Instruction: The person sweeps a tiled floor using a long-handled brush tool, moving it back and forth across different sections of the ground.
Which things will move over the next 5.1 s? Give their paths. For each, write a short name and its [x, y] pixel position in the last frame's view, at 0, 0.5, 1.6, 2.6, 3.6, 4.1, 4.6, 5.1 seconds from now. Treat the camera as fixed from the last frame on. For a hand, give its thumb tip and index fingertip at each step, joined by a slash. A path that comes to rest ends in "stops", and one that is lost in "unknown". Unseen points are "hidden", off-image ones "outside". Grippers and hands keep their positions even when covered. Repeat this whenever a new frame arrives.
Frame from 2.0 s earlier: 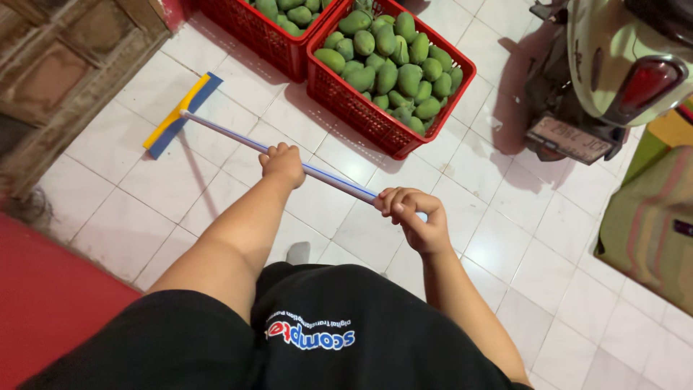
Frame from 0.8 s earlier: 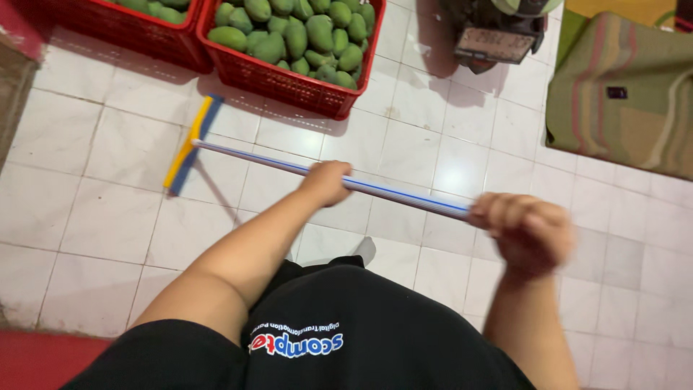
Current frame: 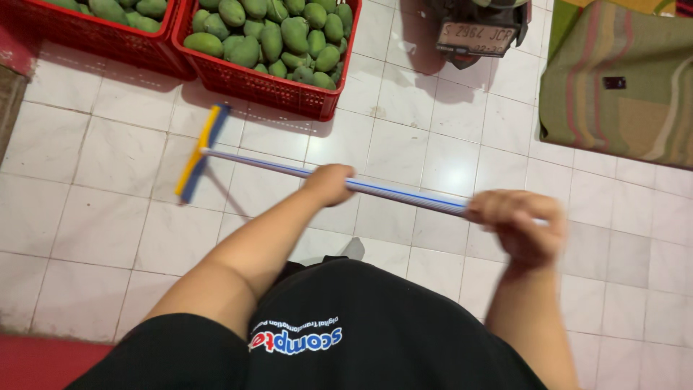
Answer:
long-handled yellow and blue floor squeegee: [297, 172] [337, 181] [356, 179] [270, 162] [387, 174] [384, 130] [411, 186] [385, 177]
left hand: [357, 189]/[350, 184] [404, 208]/[395, 200] [420, 206]/[409, 197] [324, 178]/[314, 173] [428, 220]/[425, 212] [405, 175]/[405, 158] [454, 232]/[452, 221] [421, 218]/[416, 210]
right hand: [519, 219]/[512, 236] [640, 262]/[613, 276] [682, 249]/[641, 278] [483, 171]/[476, 205] [650, 360]/[638, 349] [470, 235]/[491, 248] [645, 352]/[634, 353] [569, 320]/[557, 329]

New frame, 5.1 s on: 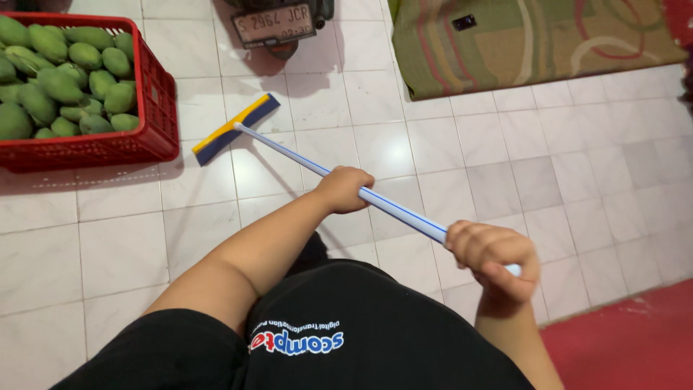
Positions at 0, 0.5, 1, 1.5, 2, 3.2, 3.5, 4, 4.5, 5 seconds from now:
long-handled yellow and blue floor squeegee: [316, 168] [288, 175] [370, 204] [366, 185] [352, 187] [303, 195] [262, 191] [312, 193] [364, 191] [338, 171]
left hand: [369, 202]/[363, 195] [348, 196]/[343, 194] [430, 238]/[423, 230] [425, 222]/[414, 213] [418, 216]/[407, 207] [369, 203]/[361, 196] [320, 196]/[314, 191] [366, 201]/[359, 196] [423, 222]/[415, 212] [385, 195]/[381, 187]
right hand: [492, 272]/[489, 283] [468, 241]/[467, 262] [624, 324]/[607, 342] [596, 312]/[585, 322] [622, 316]/[614, 316] [528, 262]/[526, 266] [424, 233]/[436, 244] [512, 261]/[516, 275] [600, 321]/[591, 331] [522, 278]/[523, 291]

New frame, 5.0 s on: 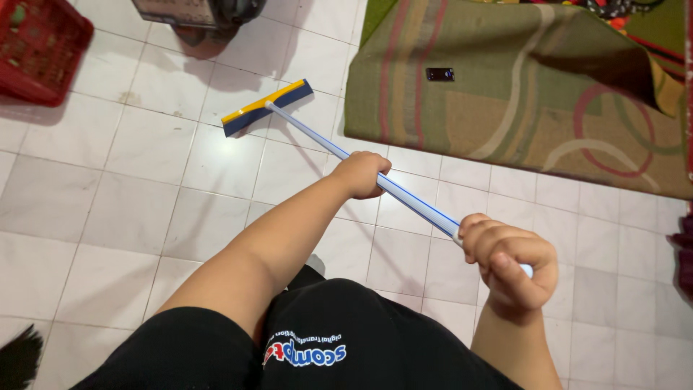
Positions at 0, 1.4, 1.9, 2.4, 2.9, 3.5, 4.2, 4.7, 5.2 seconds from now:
long-handled yellow and blue floor squeegee: [336, 151] [320, 203] [373, 207] [329, 189] [411, 245] [366, 201] [423, 238] [427, 239] [480, 257]
left hand: [380, 189]/[377, 180] [382, 220]/[369, 219] [419, 243]/[412, 235] [369, 212]/[361, 211] [465, 298]/[465, 289] [390, 226]/[387, 221] [470, 272]/[461, 267] [473, 270]/[462, 266] [482, 283]/[475, 276]
right hand: [499, 261]/[499, 278] [539, 278]/[535, 300] [589, 340]/[580, 356] [483, 290]/[481, 308] outside [545, 285]/[537, 307] outside outside outside

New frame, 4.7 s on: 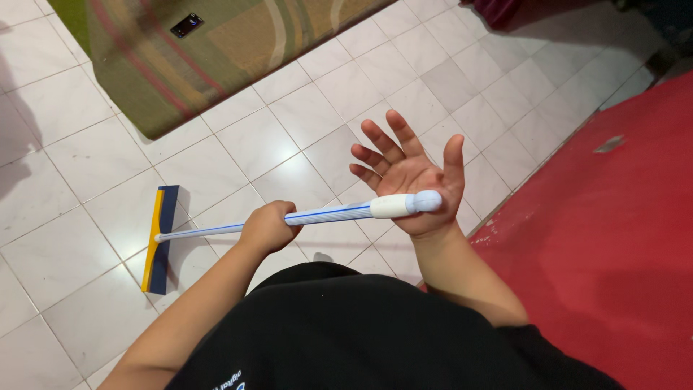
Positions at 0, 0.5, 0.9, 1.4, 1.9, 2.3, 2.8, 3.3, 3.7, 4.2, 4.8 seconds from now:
long-handled yellow and blue floor squeegee: [235, 229] [242, 230] [228, 216] [117, 232] [163, 244] [144, 244] [119, 265] [210, 241] [125, 252] [111, 264] [232, 227]
left hand: [301, 222]/[292, 225] [313, 228]/[307, 226] [308, 218]/[297, 213] [217, 222]/[202, 209] [268, 225]/[259, 223] [248, 223]/[239, 222] [218, 241]/[209, 242] [306, 239]/[300, 233] [226, 231]/[218, 229] [212, 239]/[205, 238] [316, 232]/[311, 223]
right hand: [464, 137]/[391, 113] [498, 218]/[436, 241] [438, 255]/[424, 249] [260, 230]/[258, 226] [390, 256]/[362, 256] [339, 226]/[332, 234] [305, 233]/[302, 247] [525, 246]/[464, 251] [308, 228]/[312, 237] [287, 226]/[296, 238] [509, 254]/[468, 257]

